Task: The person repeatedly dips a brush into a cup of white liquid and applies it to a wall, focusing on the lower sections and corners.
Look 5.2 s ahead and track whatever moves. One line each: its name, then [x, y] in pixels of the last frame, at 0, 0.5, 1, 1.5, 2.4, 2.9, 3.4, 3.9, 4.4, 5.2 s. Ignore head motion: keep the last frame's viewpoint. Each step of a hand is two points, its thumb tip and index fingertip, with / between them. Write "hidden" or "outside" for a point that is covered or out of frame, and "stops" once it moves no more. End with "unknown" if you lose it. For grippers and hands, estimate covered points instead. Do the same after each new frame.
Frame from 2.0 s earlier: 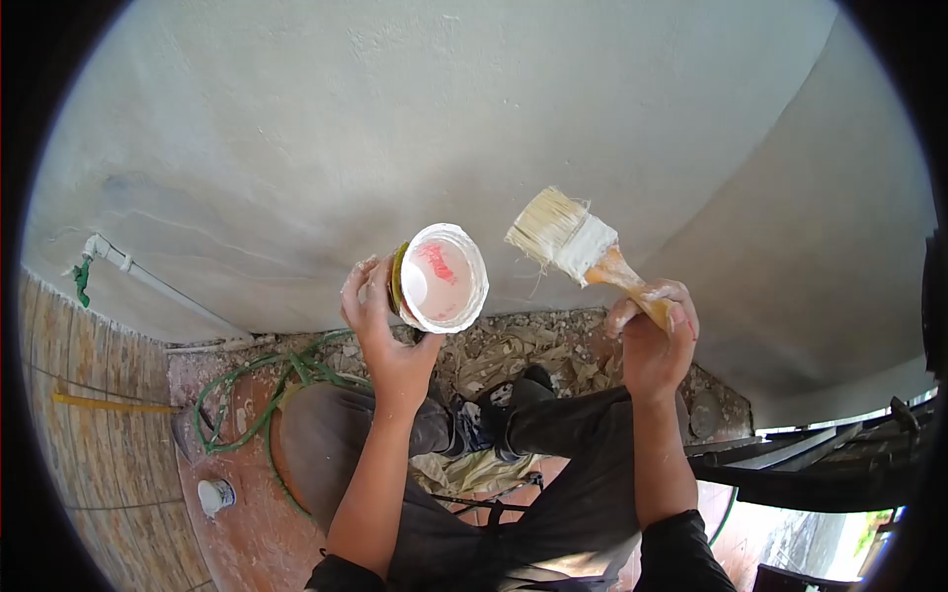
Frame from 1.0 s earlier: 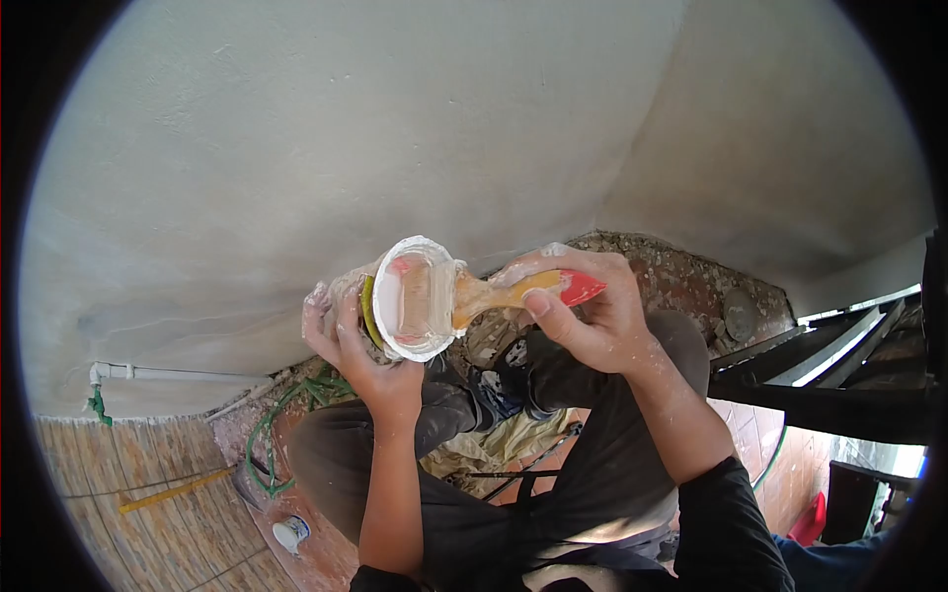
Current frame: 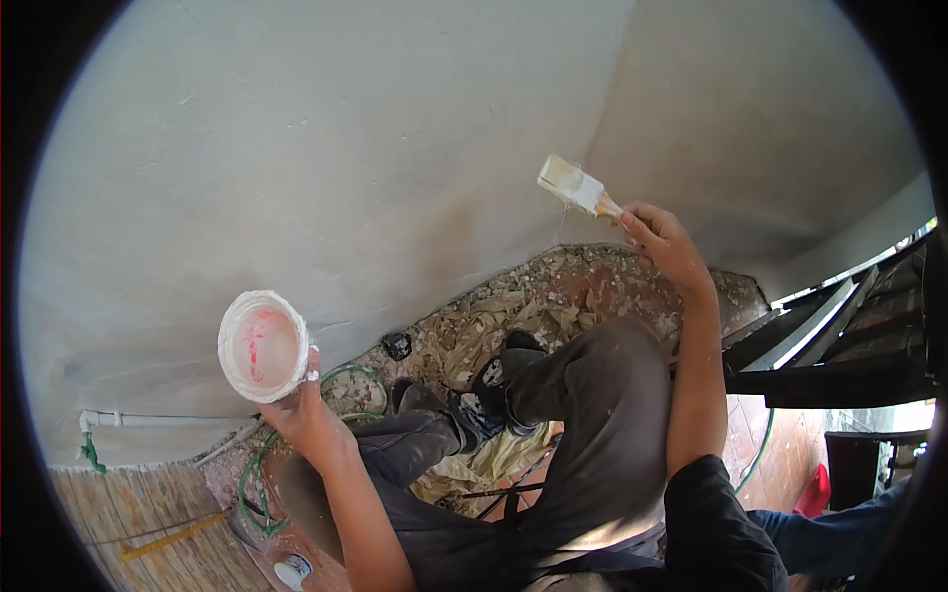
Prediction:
paint-coated plastic cup: [268, 349] [269, 336] [319, 298] [327, 299] [341, 287] [334, 288] [337, 288] [351, 287] [319, 309] [287, 331]
wooden-handled paintbrush: [595, 198] [585, 266] [569, 257] [594, 197] [570, 264] [582, 219] [567, 236] [584, 206] [601, 134] [282, 335]
left hand: [308, 356]/[262, 350] [301, 350]/[259, 339] [348, 317]/[296, 301] [357, 325]/[301, 299] [368, 302]/[317, 286] [364, 306]/[308, 286] [368, 305]/[312, 287] [382, 309]/[328, 284] [362, 325]/[307, 306] [320, 351]/[239, 332]
right hand: [625, 213]/[616, 227] [593, 274]/[597, 276] [576, 263]/[579, 266] [605, 214]/[605, 212] [576, 272]/[577, 277] [593, 232]/[593, 231] [574, 249]/[575, 249] [591, 217]/[591, 226] [637, 166]/[620, 158] [308, 293]/[320, 269]

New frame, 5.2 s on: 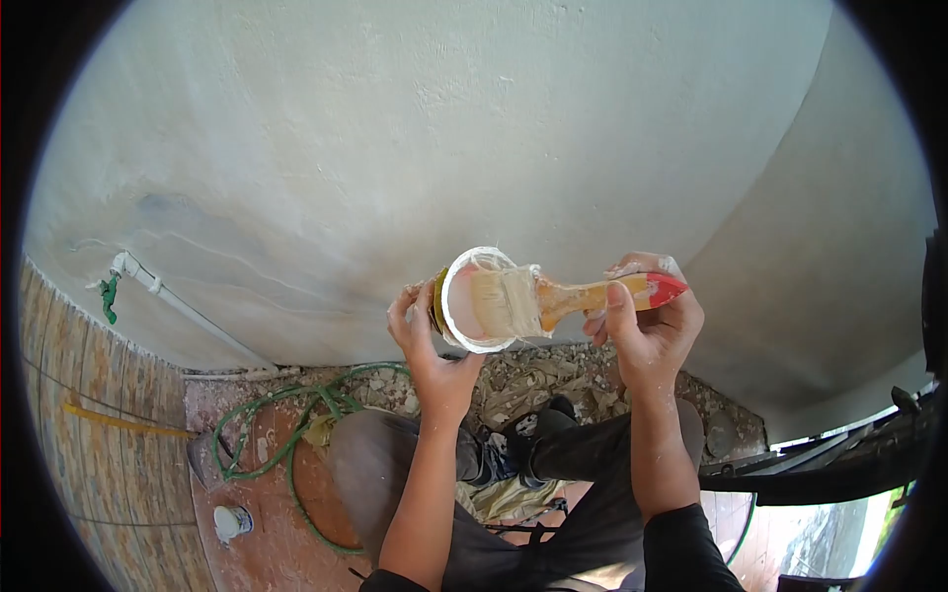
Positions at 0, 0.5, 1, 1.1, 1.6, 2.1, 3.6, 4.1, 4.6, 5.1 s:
paint-coated plastic cup: [474, 302] [498, 321] [452, 297] [443, 295] [392, 295] [417, 304] [488, 321] [490, 326] [505, 324] [487, 302]
wooden-handled paintbrush: [551, 300] [558, 321] [555, 302] [548, 306] [666, 283] [636, 345] [653, 311] [616, 340] [616, 350] [677, 327]
left hand: [488, 332]/[431, 280] [510, 342]/[475, 297] [477, 325]/[406, 286] [470, 323]/[398, 287] [426, 316]/[374, 294] [449, 325]/[406, 308] [512, 345]/[480, 322] [510, 351]/[483, 327] [525, 347]/[496, 322] [514, 332]/[472, 304]
right hand: [607, 283]/[613, 274] [557, 321]/[579, 306] [611, 297]/[619, 289] [594, 315]/[598, 301] [673, 288]/[665, 284] [644, 356]/[645, 364] [661, 323]/[656, 323] [621, 347]/[620, 352] [622, 353]/[619, 363] [683, 327]/[683, 338]

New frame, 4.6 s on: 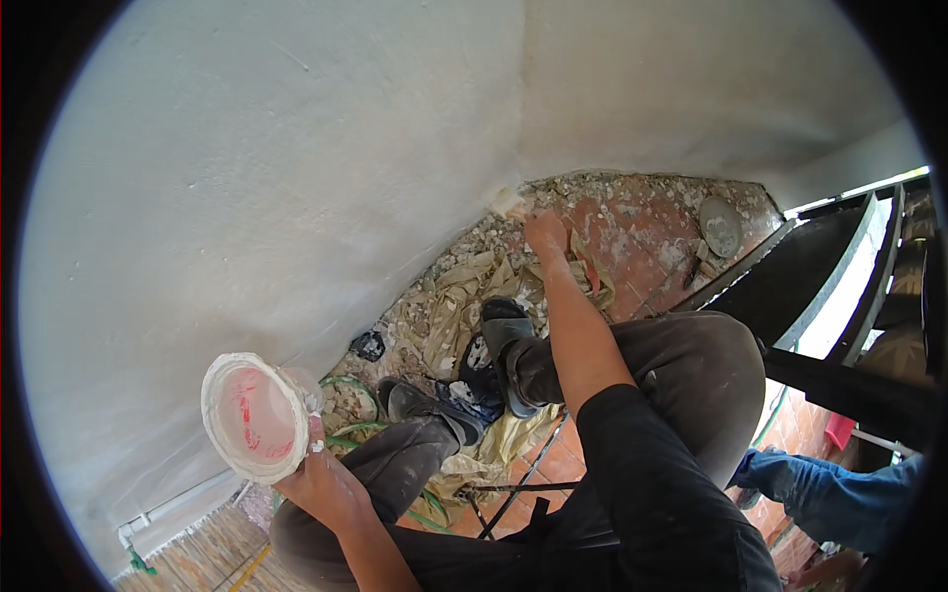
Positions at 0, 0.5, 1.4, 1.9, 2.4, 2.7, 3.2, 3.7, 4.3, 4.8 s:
paint-coated plastic cup: [261, 416] [215, 432] [267, 402] [245, 575] [216, 527] [221, 524] [222, 524] [222, 511] [220, 518] [209, 448]
wooden-handled paintbrush: [520, 212] [584, 139] [541, 217] [574, 253] [605, 235] [605, 231] [565, 223] [570, 226] [562, 224] [560, 185]
left hand: [302, 422]/[259, 413] [254, 449]/[215, 435] [309, 421]/[245, 398] outside/[228, 560] [252, 543]/[205, 520] [258, 539]/[210, 520] [255, 539]/[210, 518] [251, 524]/[210, 507] [255, 536]/[210, 513] [261, 484]/[206, 440]
right hand: [530, 212]/[535, 224] [591, 136]/[602, 147] [562, 245]/[550, 227] [597, 274]/[616, 257] [613, 257]/[624, 249] [613, 253]/[625, 248] [587, 255]/[603, 240] [589, 255]/[604, 239] [579, 256]/[599, 234] [556, 198]/[571, 207]

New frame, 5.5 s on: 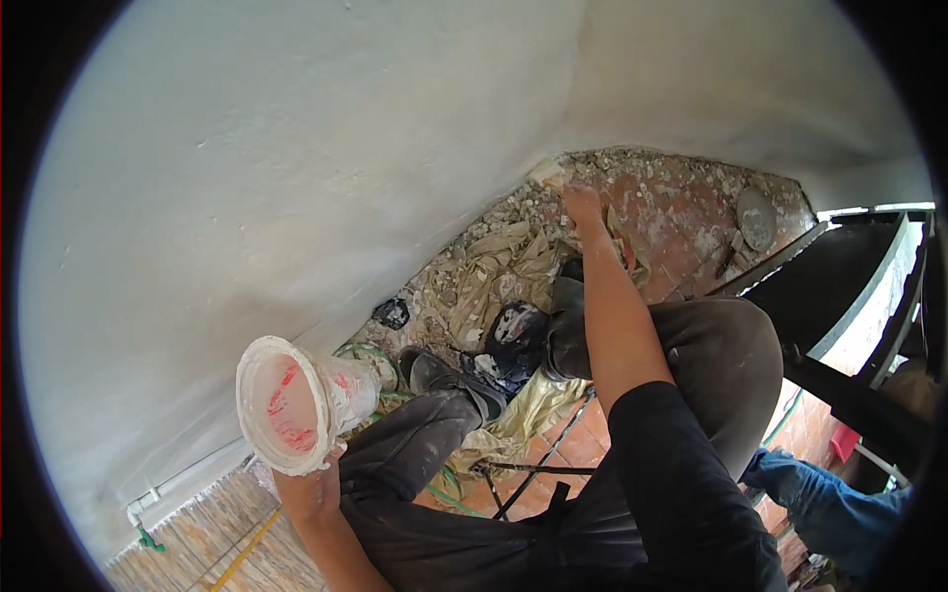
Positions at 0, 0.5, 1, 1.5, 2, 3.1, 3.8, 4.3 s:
paint-coated plastic cup: [305, 403] [301, 398] [302, 401] [301, 386] [308, 384] [325, 397] [330, 395] [334, 394]
wooden-handled paintbrush: [558, 182] [575, 137] [547, 153] [559, 180] [546, 163] [546, 123] [548, 116] [545, 166]
left hand: [331, 448]/[284, 395] [322, 438]/[285, 396] [324, 444]/[288, 398] [321, 428]/[283, 387] [331, 426]/[292, 382] [366, 446]/[309, 384] unknown
right hand: [565, 185]/[561, 202] [591, 155]/[577, 163] [562, 166]/[555, 177] [564, 188]/[570, 198] [557, 165]/[560, 175] [567, 108]/[567, 126] [562, 139]/[543, 148] [555, 176]/[552, 189]

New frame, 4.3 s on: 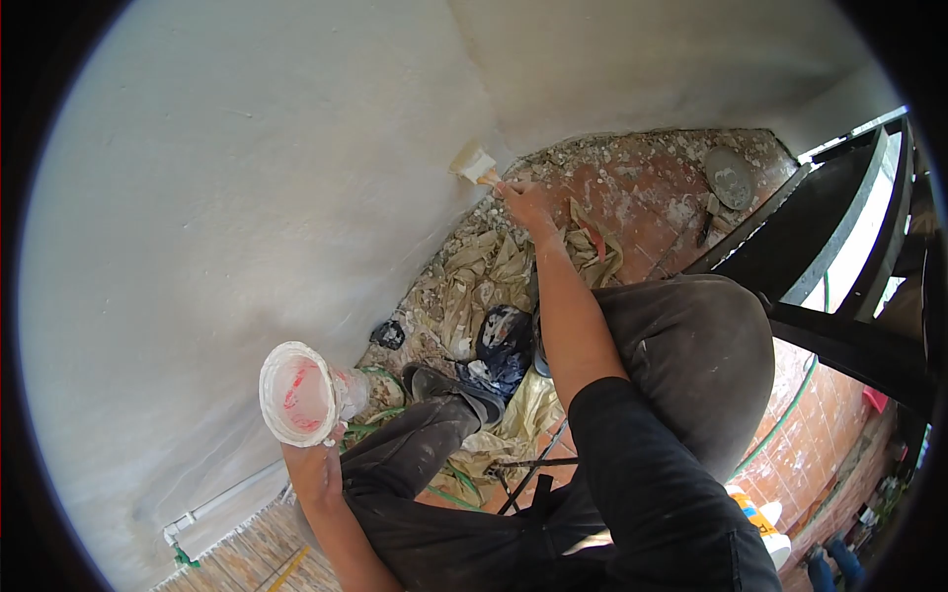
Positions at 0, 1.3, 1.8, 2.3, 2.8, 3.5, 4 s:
paint-coated plastic cup: [310, 394] [307, 406] [311, 390] [311, 387] [268, 404] [257, 427] [255, 419]
wooden-handled paintbrush: [487, 176] [461, 86] [504, 195] [451, 89] [70, 378] [225, 517] [206, 513]
left hand: [332, 427]/[298, 390] [332, 446]/[293, 403] [336, 424]/[294, 387] [340, 424]/[297, 378] [300, 437]/[241, 395] [288, 438]/[212, 426] [291, 435]/[219, 418]
right hand: [497, 183]/[499, 195] [493, 96]/[476, 111] [509, 194]/[521, 203] [477, 98]/[471, 124] unknown

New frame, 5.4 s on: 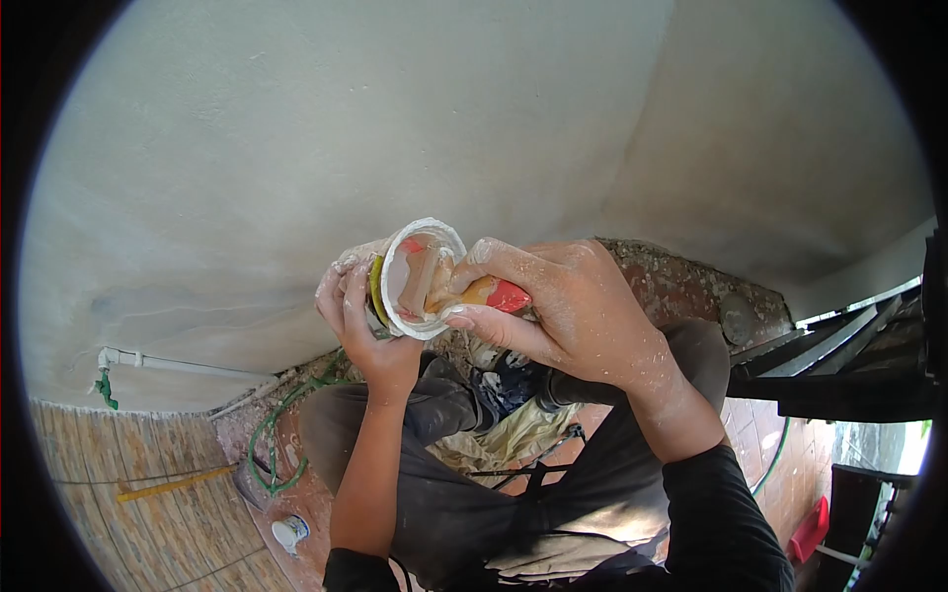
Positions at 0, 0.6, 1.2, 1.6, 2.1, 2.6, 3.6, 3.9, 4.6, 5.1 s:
paint-coated plastic cup: [406, 281] [400, 277] [380, 264] [380, 253] [354, 253] [323, 258] [348, 283] [361, 290] [356, 293] [358, 279]
wooden-handled paintbrush: [452, 286] [435, 283] [465, 259] [463, 224] [506, 162] [572, 204] [569, 269] [570, 263] [567, 263] [567, 252]
left hand: [431, 297]/[362, 260] [422, 291]/[354, 258] [393, 291]/[321, 259] [402, 290]/[333, 251] [387, 285]/[326, 255] [362, 282]/[309, 261] [372, 305]/[332, 291] [381, 311]/[347, 294] [379, 320]/[346, 299] [381, 303]/[344, 283]
right hand: [460, 326]/[478, 286] [450, 322]/[463, 287] [523, 252]/[524, 246] [497, 229]/[514, 241] [540, 167]/[538, 192] [595, 210]/[586, 228] [577, 274]/[579, 280] [577, 267]/[579, 274] [574, 265]/[575, 273] [574, 257]/[574, 266]

